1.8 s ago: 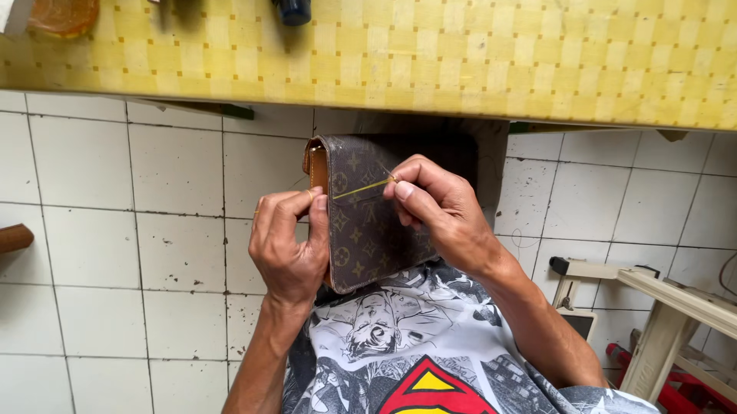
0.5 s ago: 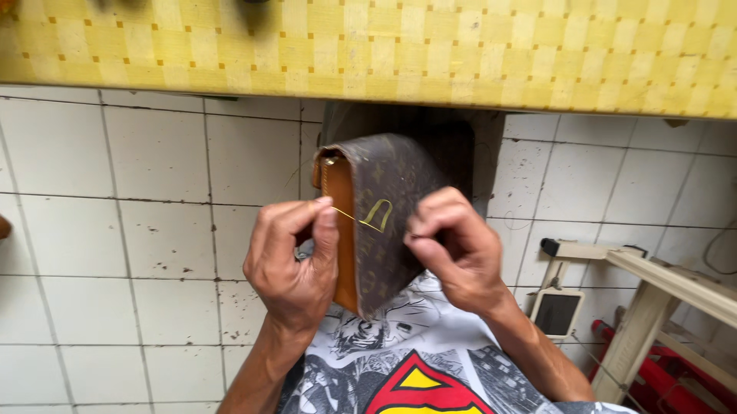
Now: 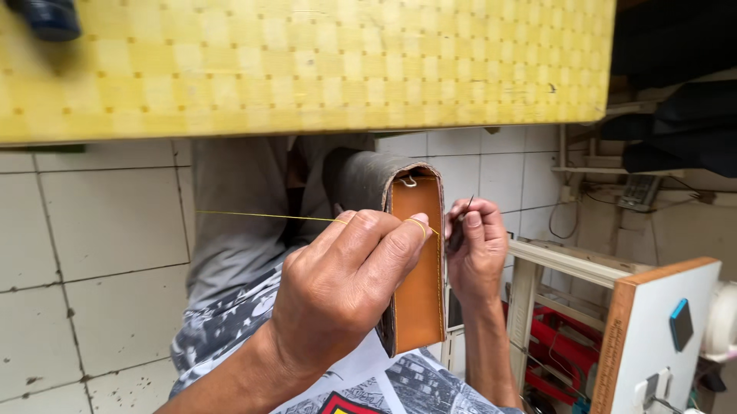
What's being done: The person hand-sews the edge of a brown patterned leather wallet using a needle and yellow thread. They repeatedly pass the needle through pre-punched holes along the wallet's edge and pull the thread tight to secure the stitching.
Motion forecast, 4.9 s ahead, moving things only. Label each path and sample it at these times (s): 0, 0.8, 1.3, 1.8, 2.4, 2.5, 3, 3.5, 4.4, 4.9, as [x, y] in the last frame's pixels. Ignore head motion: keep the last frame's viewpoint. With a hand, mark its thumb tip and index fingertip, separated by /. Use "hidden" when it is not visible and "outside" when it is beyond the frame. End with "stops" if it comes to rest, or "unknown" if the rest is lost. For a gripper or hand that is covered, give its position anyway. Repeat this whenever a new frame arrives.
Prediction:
brown patterned leather wallet: [405, 247] [405, 247] [317, 257] [300, 260] [295, 255] [298, 254] [295, 253] [284, 249] [275, 249] [275, 249]
sewing awl needle with handle: [459, 222] [507, 224] [405, 215] [375, 232] [342, 249] [342, 246] [348, 242] [477, 216] [371, 220] [311, 239]
yellow thread: [334, 220] [430, 236] [338, 253] [305, 261] [303, 260] [307, 255] [304, 251] [276, 244] [265, 256] [267, 255]
left hand: [415, 218]/[413, 233] [405, 220]/[409, 239] [304, 242]/[299, 241] [275, 256]/[272, 255] [280, 251]/[275, 248] [278, 247]/[274, 245] [281, 245]/[276, 242] [237, 243]/[232, 239] [198, 255]/[193, 250] [195, 254]/[187, 248]
right hand: [470, 214]/[467, 212] [510, 236]/[502, 239] [391, 229]/[392, 233] [353, 245]/[357, 256] [323, 273]/[316, 253] [329, 254]/[319, 242] [312, 257]/[318, 245] [482, 168]/[490, 172] [362, 232]/[359, 211] [319, 241]/[308, 236]

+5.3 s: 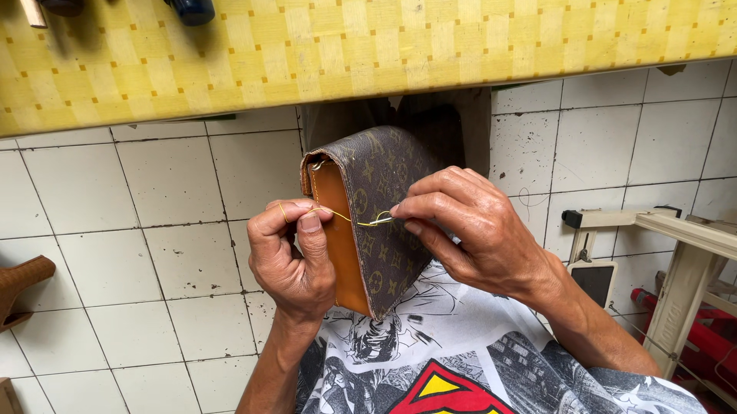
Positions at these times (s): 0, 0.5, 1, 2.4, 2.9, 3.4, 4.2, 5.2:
brown patterned leather wallet: [378, 216] [378, 216] [378, 216] [378, 216] [378, 216] [378, 216] [378, 216] [370, 187]
sewing awl needle with handle: [397, 219] [423, 223] [437, 197] [460, 212] [518, 156] [430, 183] [316, 218] [307, 194]
yellow thread: [366, 222] [367, 225] [372, 223] [399, 227] [312, 201] [301, 210] [287, 215] [269, 196]
left hand: [308, 217]/[302, 213] [312, 218]/[308, 215] [331, 217]/[325, 211] [363, 222]/[358, 217] [271, 205]/[269, 199] [246, 206]/[250, 202] [268, 226]/[277, 229] [273, 202]/[275, 217]
right hand: [409, 219]/[397, 215] [387, 241]/[390, 213] [408, 204]/[414, 213] [410, 226]/[419, 212] [501, 131]/[500, 124] [467, 149]/[457, 142] [312, 225]/[309, 216] [291, 192]/[284, 192]

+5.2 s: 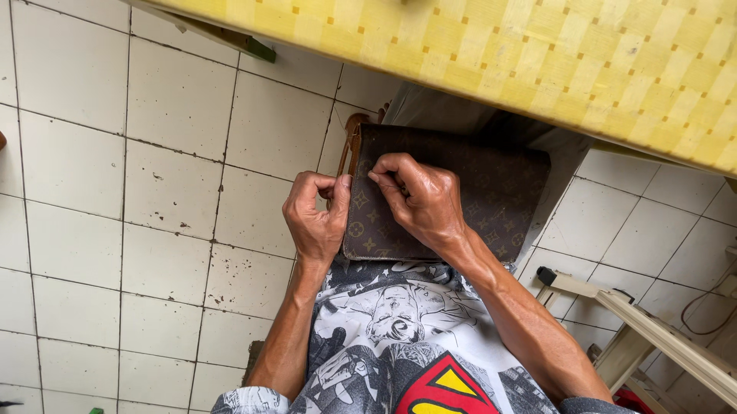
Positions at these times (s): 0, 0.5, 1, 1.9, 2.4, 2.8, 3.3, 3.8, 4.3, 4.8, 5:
brown patterned leather wallet: [447, 195] [452, 197] [448, 211] [527, 270] [477, 232] [478, 230] [475, 225] [474, 218] [480, 222] [503, 277] [535, 300]
sewing awl needle with handle: [395, 182] [381, 189] [455, 206] [654, 297] [507, 246] [478, 233] [465, 224] [444, 209] [459, 219] [563, 301] [631, 334]
yellow thread: [343, 167] [347, 164] hidden hidden hidden hidden hidden hidden hidden [639, 245] [639, 245]
left hand: [345, 175]/[340, 190] [341, 176]/[340, 196] [375, 225]/[363, 184] [479, 286]/[477, 226] [431, 241]/[426, 189] [434, 246]/[432, 192] [424, 237]/[421, 188] [408, 220]/[409, 182] [418, 228]/[426, 191] [522, 303]/[539, 264] [601, 350]/[632, 314]
right hand: [377, 173]/[375, 171] [377, 178]/[373, 176] [439, 211]/[444, 191] [636, 290]/[653, 265] [504, 272]/[506, 231] [484, 260]/[478, 228] [471, 242]/[470, 217] [456, 224]/[451, 202] [481, 235]/[465, 217] [560, 312]/[562, 298] [601, 335]/[617, 322]

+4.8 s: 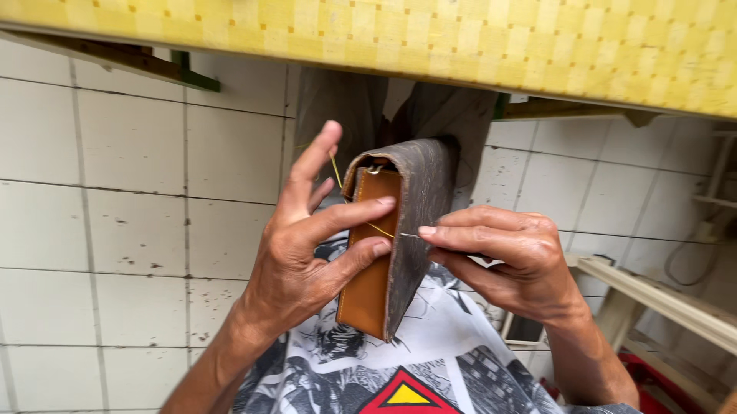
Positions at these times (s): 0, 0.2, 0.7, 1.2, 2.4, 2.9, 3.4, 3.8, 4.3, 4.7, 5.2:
brown patterned leather wallet: [395, 236] [429, 251] [493, 260] [498, 261] [493, 260] [501, 261] [503, 252] [481, 240] [462, 241] [469, 239] [367, 204]
sewing awl needle with handle: [428, 239] [498, 259] [573, 280] [580, 274] [557, 265] [583, 271] [605, 270] [582, 261] [565, 257] [565, 260] [571, 264]
yellow thread: [378, 229] [378, 229] [378, 229] [378, 229] [378, 229] [428, 148] [524, 264] [362, 148] [375, 154] [385, 159] [536, 258]
left hand: [385, 246]/[386, 205] [449, 270]/[460, 229] [527, 281]/[533, 248] [530, 270]/[533, 242] [521, 263]/[522, 238] [527, 260]/[524, 227] [491, 266]/[472, 276] [550, 283]/[558, 276] [528, 259]/[517, 256] [487, 244]/[490, 293] [511, 259]/[488, 282]
right hand: [431, 251]/[424, 235] [478, 268]/[482, 250] [552, 277]/[551, 265] [563, 276]/[553, 262] [544, 267]/[537, 262] [559, 270]/[559, 258] [573, 268]/[582, 257] [548, 254]/[553, 251] [538, 257]/[538, 250] [540, 257]/[544, 250] [548, 253]/[537, 250]

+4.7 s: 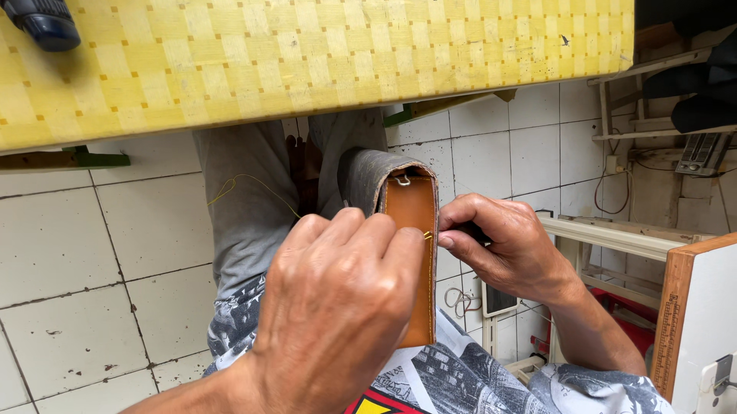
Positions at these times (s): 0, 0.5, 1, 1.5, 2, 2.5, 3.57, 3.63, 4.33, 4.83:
brown patterned leather wallet: [401, 236] [299, 231] stops
sewing awl needle with handle: [463, 232] [472, 234] [472, 228] [342, 212] [331, 238] [297, 232] hidden hidden [206, 229] [208, 207]
yellow thread: [271, 193] [438, 238] [456, 216] [277, 225] [269, 235] [273, 238] [260, 236] [263, 241] [190, 233] [157, 247]
left hand: [378, 242]/[388, 285] [408, 248]/[392, 275] [364, 227]/[387, 256] [238, 216]/[236, 212] [211, 206]/[216, 199] [216, 208]/[218, 199] [200, 221]/[204, 214] [200, 221]/[204, 214] [149, 224]/[163, 218] [73, 263]/[93, 275]
right hand: [442, 236]/[446, 229] [450, 231]/[445, 230] [501, 211]/[482, 214] [320, 207]/[304, 212] [326, 236]/[322, 236] [295, 233]/[292, 232] unknown

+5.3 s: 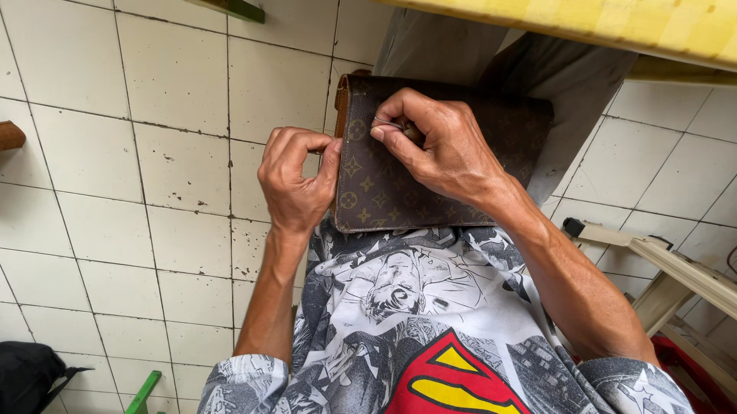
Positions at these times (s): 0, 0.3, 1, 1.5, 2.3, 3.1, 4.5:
brown patterned leather wallet: [438, 155] [439, 153] [438, 157] [446, 191] [495, 175] [493, 169] [645, 290]
sewing awl needle with handle: [403, 130] [406, 133] [400, 139] [552, 152] [516, 171] [492, 155] outside
yellow thread: [322, 149] hidden hidden hidden hidden hidden [566, 163]
left hand: [339, 139]/[337, 144] [339, 134]/[335, 154] [285, 137]/[266, 119] [382, 217]/[379, 159] [439, 161]/[451, 113] [444, 162]/[455, 112] [722, 331]/outside
right hand: [380, 129]/[377, 130] [384, 131]/[380, 134] [376, 141]/[379, 127] [544, 164]/[543, 131] [528, 209]/[524, 172] [507, 188]/[500, 154] [716, 319]/[718, 304]

